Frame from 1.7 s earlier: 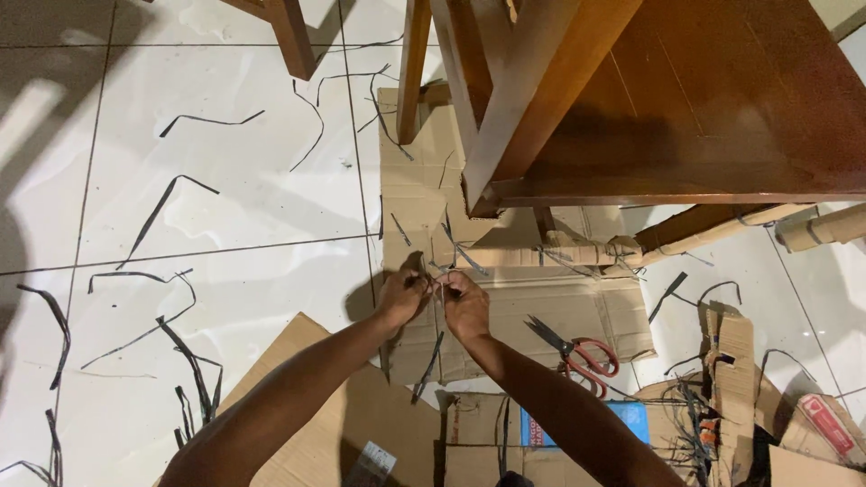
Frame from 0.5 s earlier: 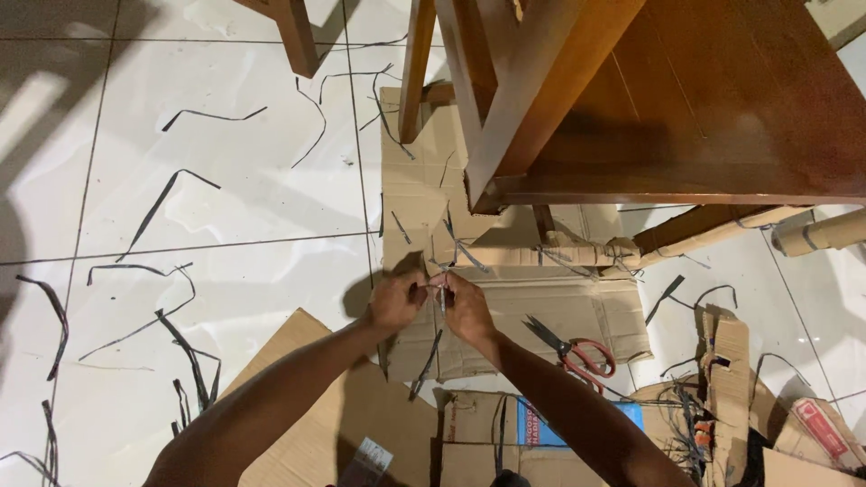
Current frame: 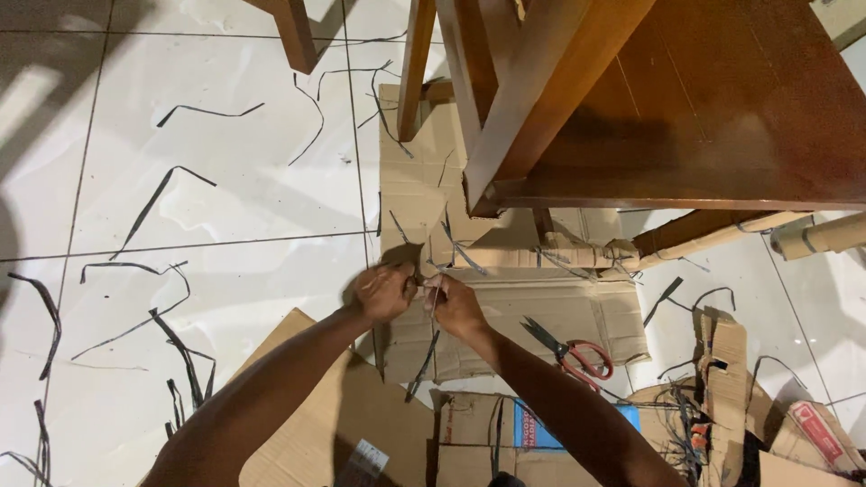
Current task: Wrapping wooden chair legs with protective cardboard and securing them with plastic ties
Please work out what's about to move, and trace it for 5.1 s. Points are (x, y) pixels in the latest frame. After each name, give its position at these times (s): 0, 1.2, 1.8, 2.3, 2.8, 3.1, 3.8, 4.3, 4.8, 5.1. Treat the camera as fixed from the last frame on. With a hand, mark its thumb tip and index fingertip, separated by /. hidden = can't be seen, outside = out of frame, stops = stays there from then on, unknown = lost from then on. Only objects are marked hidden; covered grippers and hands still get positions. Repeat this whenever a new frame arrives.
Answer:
left hand: (411, 279)/(408, 283) (423, 294)/(420, 303) (411, 297)/(407, 290) (424, 293)/(416, 301) (418, 289)/(417, 291) (415, 275)/(418, 274) (418, 278)/(414, 272) (418, 276)/(413, 270) stops
right hand: (429, 294)/(427, 293) (452, 288)/(443, 291) (458, 295)/(451, 296) (444, 293)/(432, 285) (427, 290)/(418, 282) (424, 283)/(423, 282) (428, 284)/(431, 286) (428, 283)/(425, 284) (413, 287)/(421, 294) (417, 285)/(426, 294)

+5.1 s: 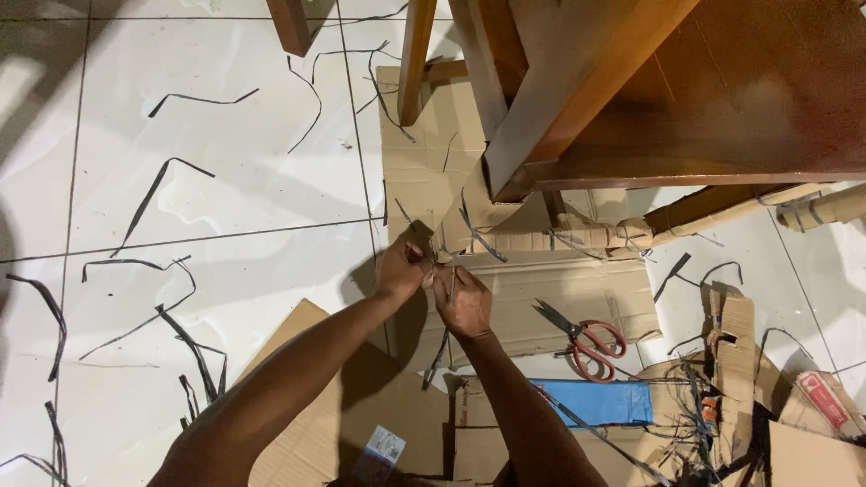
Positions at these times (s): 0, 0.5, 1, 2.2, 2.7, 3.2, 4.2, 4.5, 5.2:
left hand: (431, 261)/(420, 254) (426, 267)/(426, 262) (431, 267)/(430, 265) (429, 265)/(428, 265) (427, 269)/(430, 261) (428, 266)/(432, 261) (432, 265)/(434, 259) (429, 267)/(430, 261) (435, 269)/(432, 272)
right hand: (432, 272)/(441, 281) (435, 273)/(438, 277) (437, 273)/(441, 280) (436, 274)/(433, 271) (437, 271)/(434, 266) (441, 272)/(437, 268) (441, 292)/(437, 293) stops

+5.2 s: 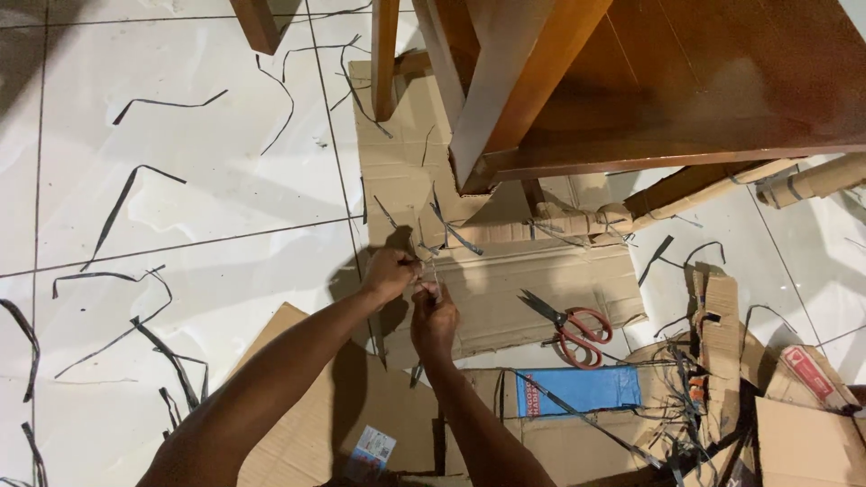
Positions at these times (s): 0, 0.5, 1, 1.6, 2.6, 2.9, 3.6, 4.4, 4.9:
brown wooden chair: (622, 87) (622, 87) (622, 87) (622, 87) (622, 87) (622, 87) (622, 87) (610, 60) (579, 43)
red-handled scissors: (567, 323) (567, 323) (567, 323) (567, 323) (581, 322) (579, 326) (543, 400) stops
flat creased cardboard sheet: (494, 254) (494, 254) (494, 254) (494, 254) (494, 254) (494, 254) (494, 254) (494, 254) (463, 217)
thin plastic tie: (425, 272) (423, 275) (423, 271) (424, 275) (430, 255) (430, 255) hidden hidden hidden
left hand: (420, 265)/(417, 268) (423, 264)/(418, 266) (422, 262)/(418, 267) (421, 269)/(418, 266) (439, 315)/(434, 289) (444, 300)/(437, 279) (454, 263)/(439, 268) (438, 208)/(412, 177) (368, 108)/(363, 101)
right hand: (421, 291)/(419, 295) (420, 293)/(418, 298) (412, 296)/(413, 295) (419, 303)/(415, 316) (551, 331)/(554, 304) (550, 338)/(545, 317) (569, 315)/(568, 302) (659, 188)/(684, 163) (598, 249)/(635, 216)

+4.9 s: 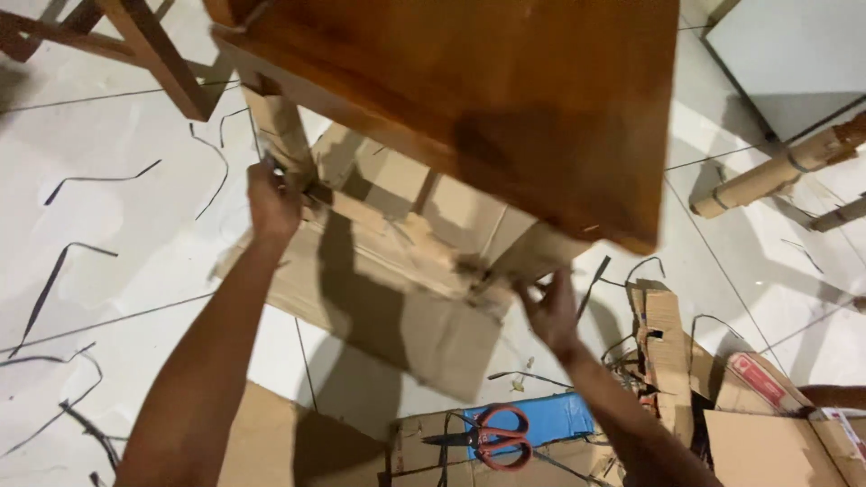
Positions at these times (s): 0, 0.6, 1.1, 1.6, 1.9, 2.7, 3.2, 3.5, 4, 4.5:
brown wooden chair: (453, 101) (377, 124) (386, 124) (392, 129) (421, 133) (395, 123) (363, 142) (358, 143) (370, 150) (423, 176)
flat creased cardboard sheet: (386, 264) (298, 265) (335, 283) (361, 284) (368, 277) (357, 256) (333, 263) (326, 259) (312, 262) (330, 265)
left hand: (280, 170)/(278, 164) (345, 311)/(307, 263) (364, 296)/(299, 290) (359, 304)/(312, 299) (324, 289)/(275, 267) (264, 260)/(235, 218) (260, 256)/(218, 242) (386, 330)/(391, 296) (407, 377)/(402, 345) (235, 413)/(250, 410)
right hand: (513, 283)/(544, 248) (345, 332)/(355, 280) (518, 179)/(559, 157) (525, 191)/(546, 185) (537, 239)/(568, 239) (480, 303)/(490, 292) (452, 328)/(463, 310) (449, 327)/(464, 307) (414, 343)/(447, 318) (380, 455)/(378, 447)

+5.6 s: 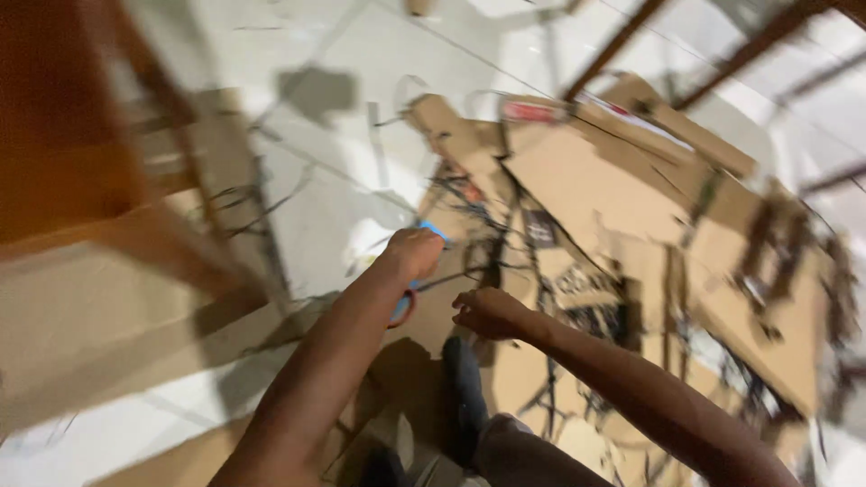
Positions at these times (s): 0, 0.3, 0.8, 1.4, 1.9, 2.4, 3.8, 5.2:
long creased cardboard strip: hidden (637, 300) (637, 300) (635, 333) (632, 324) (596, 340) (608, 362) (616, 368)
folded cardboard strip with blue print: hidden (672, 331) (672, 331) (672, 331) (679, 319) (662, 306) (695, 378) (695, 378)
curved plain cardboard sleeve: (785, 284) (785, 284) (785, 284) (785, 284) (785, 284) (785, 284) (785, 284) (711, 257)
narrow rolled cardboard with white patch: (758, 243) (758, 243) (758, 243) (758, 243) (758, 243) (758, 243) (758, 243) (664, 243)
left hand: (438, 266)/(429, 261) (522, 302)/(521, 292) (546, 326)/(533, 322) (623, 374)/(629, 347) (605, 369)/(624, 331) (544, 364)/(573, 334) (569, 357)/(571, 339) (628, 289)/(616, 277)
right hand: (457, 316)/(455, 311) (532, 352)/(534, 346) (611, 396)/(612, 379) (614, 409)/(624, 401) (650, 389)/(663, 370) (656, 364)/(656, 354) (622, 370)/(620, 381) (689, 303)/(696, 288)

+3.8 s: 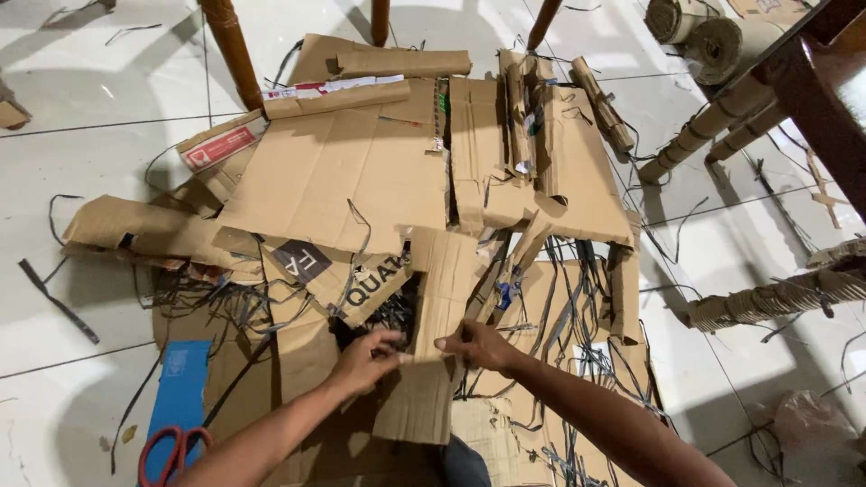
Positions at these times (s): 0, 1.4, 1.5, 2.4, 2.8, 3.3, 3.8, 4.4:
curved plain cardboard sleeve: (552, 142) (477, 165) (478, 174) (312, 285) (322, 285) (333, 343) (180, 382) outside
narrow rolled cardboard with white patch: (518, 119) (436, 177) (435, 188) (368, 270) (368, 270) (368, 270) (368, 270) hidden
left hand: (401, 356)/(399, 333) (402, 260)/(394, 252) (394, 251)/(375, 241) (291, 303)/(309, 290) (305, 291)/(308, 275) (308, 335)/(312, 317) (152, 435)/(151, 416) outside
right hand: (430, 346)/(448, 347) (478, 221)/(477, 203) (477, 243)/(476, 220) (351, 382)/(368, 307) (332, 342)/(347, 338) (307, 319)/(324, 309) (147, 417)/(167, 383) outside

